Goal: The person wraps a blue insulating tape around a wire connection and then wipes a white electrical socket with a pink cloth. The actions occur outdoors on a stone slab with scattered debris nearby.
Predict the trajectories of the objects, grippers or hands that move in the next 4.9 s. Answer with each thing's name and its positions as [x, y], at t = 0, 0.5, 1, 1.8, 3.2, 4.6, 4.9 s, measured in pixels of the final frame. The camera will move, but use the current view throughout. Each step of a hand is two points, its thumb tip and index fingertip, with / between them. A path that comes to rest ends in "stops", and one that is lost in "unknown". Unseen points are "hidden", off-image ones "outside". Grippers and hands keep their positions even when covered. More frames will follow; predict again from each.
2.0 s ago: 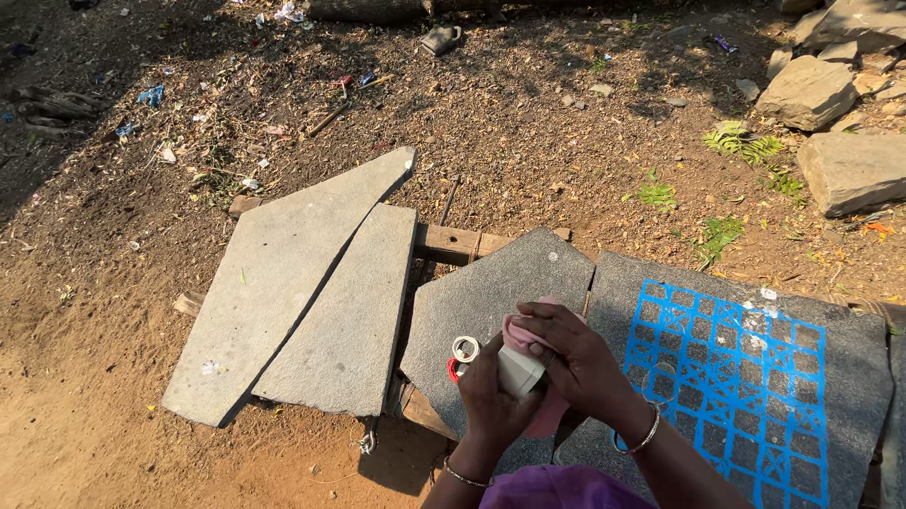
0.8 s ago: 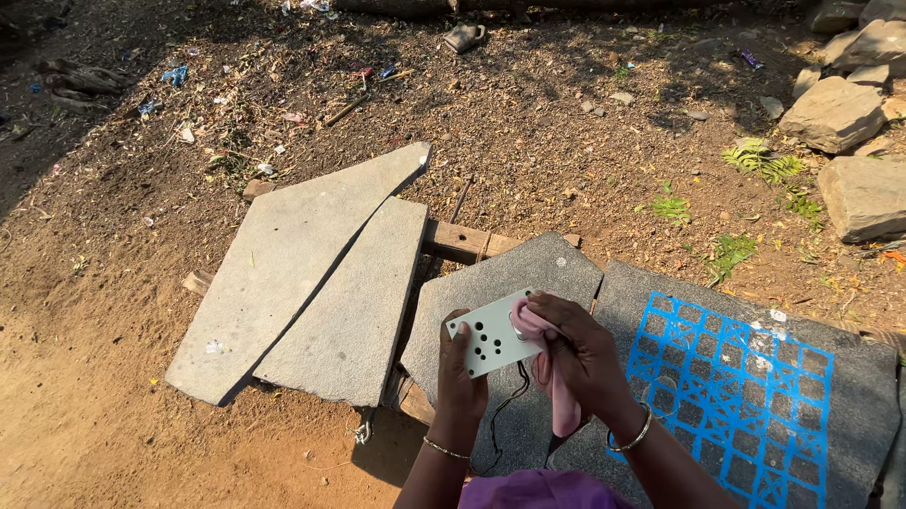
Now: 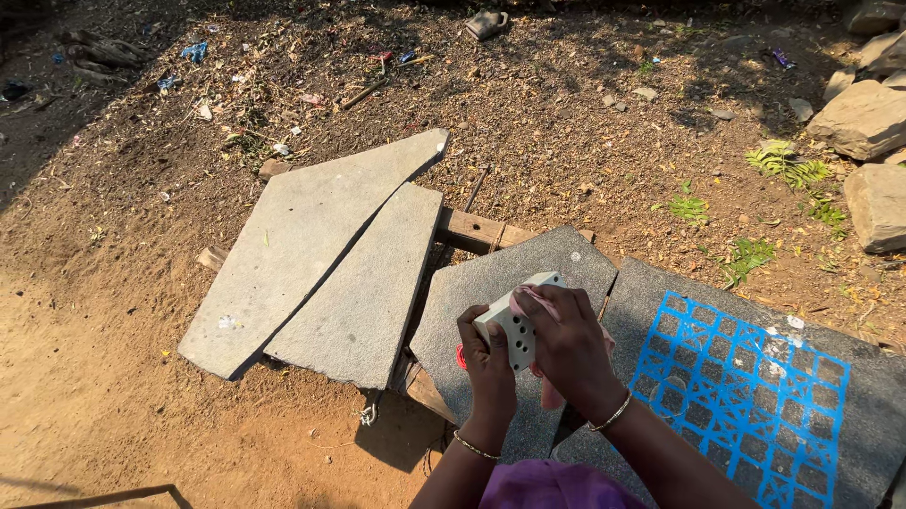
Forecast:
white electrical socket box: [515, 324] [504, 317] [510, 317] [478, 323] [460, 324] [469, 325] [470, 332]
pink cloth: [535, 305] [531, 324] [550, 331] [545, 402] [497, 394] [511, 369] [512, 364]
left hand: [490, 324]/[489, 308] [469, 326]/[471, 310] [474, 328]/[476, 314] [424, 329]/[435, 318] [429, 332]/[424, 321] [457, 322]/[446, 314] [455, 327]/[443, 319]
right hand: [536, 336]/[519, 294] [528, 342]/[509, 310] [525, 357]/[503, 328] [548, 360]/[552, 340] [492, 335]/[476, 324] [495, 331]/[481, 314] [497, 328]/[496, 318]

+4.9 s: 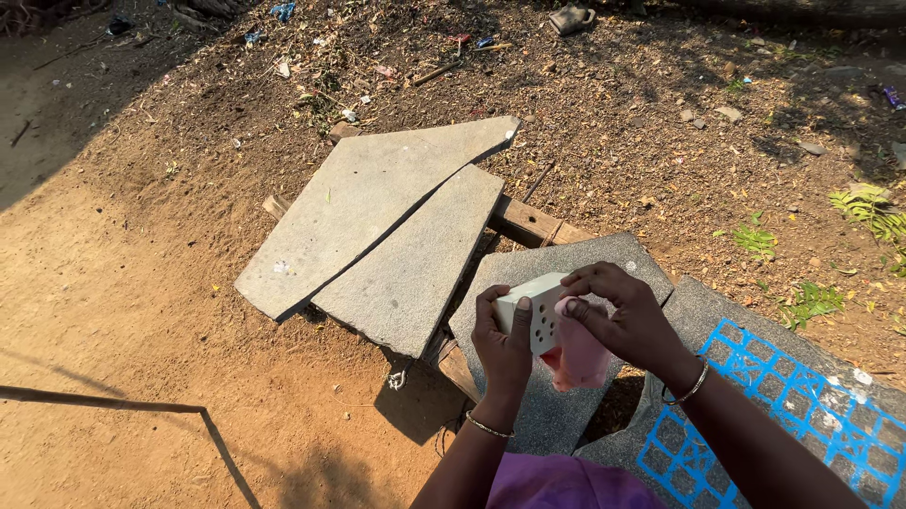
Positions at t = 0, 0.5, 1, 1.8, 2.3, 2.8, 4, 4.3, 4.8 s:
white electrical socket box: [537, 310] [488, 305] [551, 359] [531, 319] [527, 323] [535, 315] [549, 298] stops
pink cloth: [579, 348] [582, 331] [589, 324] [584, 387] [565, 387] [559, 380] [579, 373] [561, 383] [572, 375]
left hand: [525, 301]/[510, 292] [470, 296]/[458, 290] [540, 335]/[531, 308] [515, 306]/[502, 291] [521, 311]/[504, 293] [531, 307]/[508, 291] [550, 317]/[521, 293] [541, 313]/[517, 292] [551, 311]/[524, 290]
right hand: [570, 309]/[569, 299] [597, 298]/[600, 297] [623, 296]/[607, 295] [550, 335]/[541, 316] [551, 335]/[548, 318] [555, 331]/[541, 309] [575, 313]/[572, 306] [571, 334]/[563, 319] [571, 340]/[561, 317]

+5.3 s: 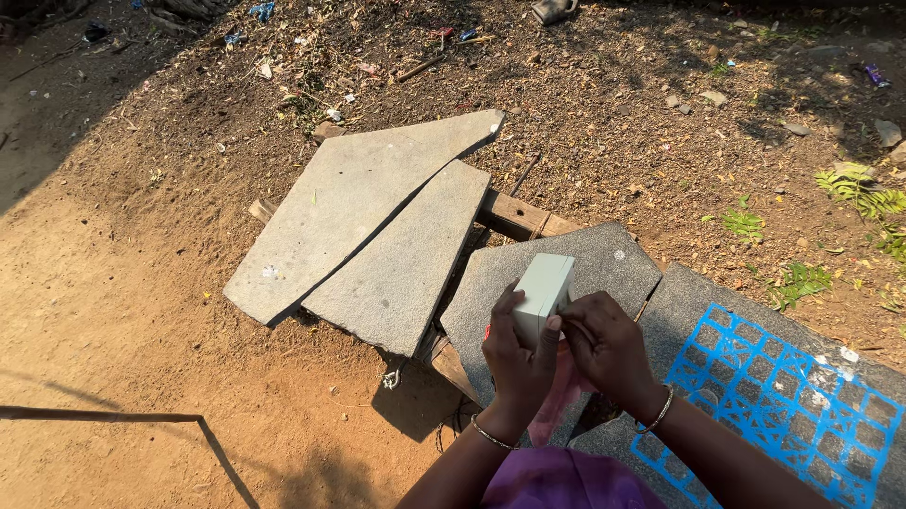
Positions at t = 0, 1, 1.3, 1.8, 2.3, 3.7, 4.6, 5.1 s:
white electrical socket box: [542, 294] [539, 290] [541, 298] [541, 297] [566, 310] [577, 305] [558, 302] [541, 297]
pink cloth: [562, 385] [553, 398] [570, 351] [552, 391] [607, 368] [567, 325] [613, 344] [589, 342]
left hand: [556, 319]/[522, 293] [542, 314]/[513, 293] [533, 313]/[512, 292] [526, 304]/[505, 289] [582, 340]/[533, 298] [591, 347]/[544, 299] [536, 305]/[512, 273] [497, 281]/[519, 275]
right hand: [566, 325]/[566, 312] [554, 339]/[553, 327] [570, 324]/[563, 313] [559, 337]/[556, 324] [596, 303]/[588, 284] [582, 334]/[566, 319] [611, 255]/[598, 251] [593, 260]/[582, 250]

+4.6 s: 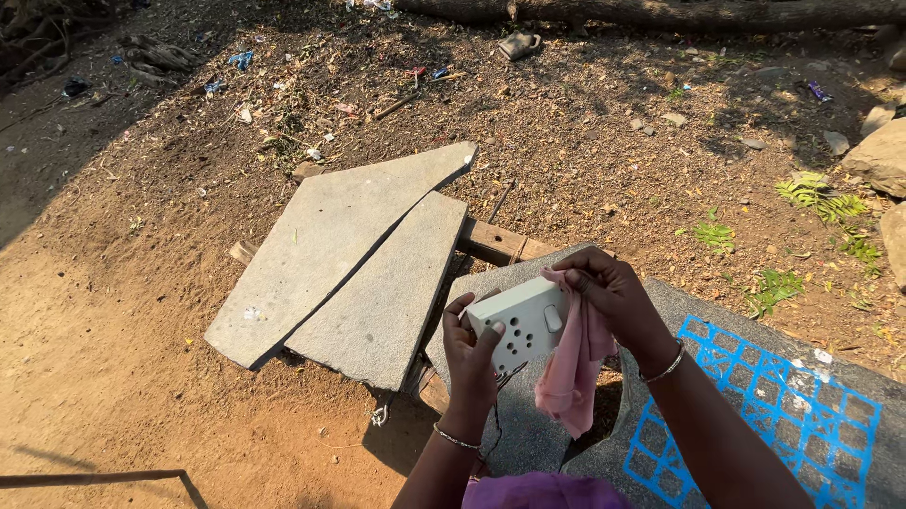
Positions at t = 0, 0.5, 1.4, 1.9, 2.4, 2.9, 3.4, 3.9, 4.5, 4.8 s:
white electrical socket box: [520, 322] [508, 318] [506, 318] [474, 338] [430, 341] [439, 324] [439, 334] [460, 347] [440, 359] [436, 348]
pink cloth: [573, 361] [551, 360] [543, 361] [472, 348] [461, 378] [426, 365] [433, 342] [478, 423] [453, 450] [435, 363]
left hand: [498, 327]/[475, 297] [464, 306]/[486, 298] [480, 323]/[498, 313] [443, 348]/[471, 337] [401, 356]/[429, 341] [417, 347]/[444, 336] [426, 365]/[450, 349] [449, 380]/[469, 366] [433, 387]/[452, 372] [424, 380]/[447, 366]
right hand: [565, 274]/[552, 270] [548, 280]/[537, 271] [549, 291]/[544, 274] [480, 366]/[467, 350] [485, 363]/[476, 347] [425, 399]/[418, 369] [433, 381]/[420, 346] [457, 324]/[445, 297] [439, 367]/[423, 334] [438, 404]/[424, 366]

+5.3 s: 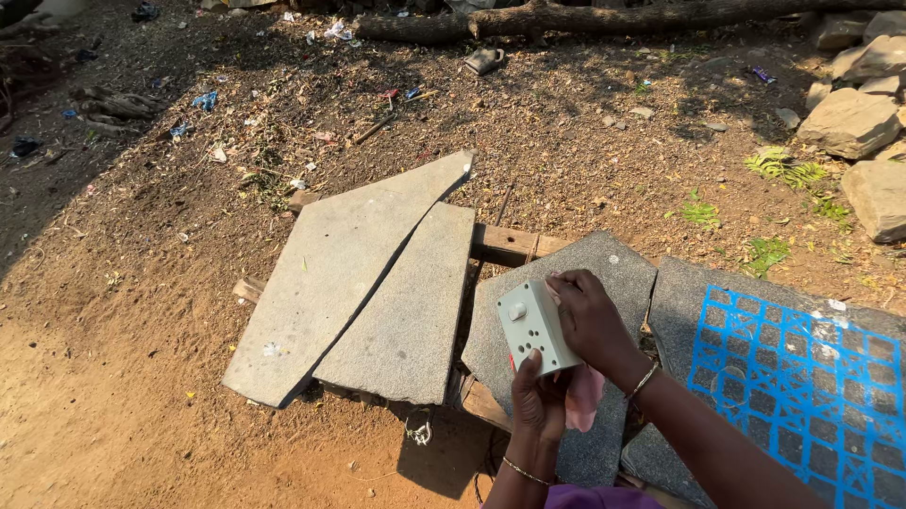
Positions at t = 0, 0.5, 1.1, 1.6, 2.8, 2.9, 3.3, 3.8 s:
white electrical socket box: [535, 327] [604, 305] [647, 286] [653, 300] [700, 300] [708, 304] [698, 308] [741, 327]
pink cloth: [582, 390] [667, 310] [735, 353] [755, 312] [771, 337] [776, 320] [785, 342] [815, 372]
left hand: [530, 353]/[545, 340] [610, 316]/[627, 310] [664, 299]/[673, 295] [668, 311]/[682, 310] [741, 318]/[715, 305] [750, 325]/[715, 309] [705, 325]/[700, 307] [741, 319]/[703, 293]
right hand: [559, 305]/[548, 278] [666, 300]/[661, 272] [725, 326]/[728, 305] [736, 340]/[734, 317] [763, 348]/[774, 328] [769, 331]/[783, 313] [785, 347]/[784, 321] [787, 288]/[769, 252]

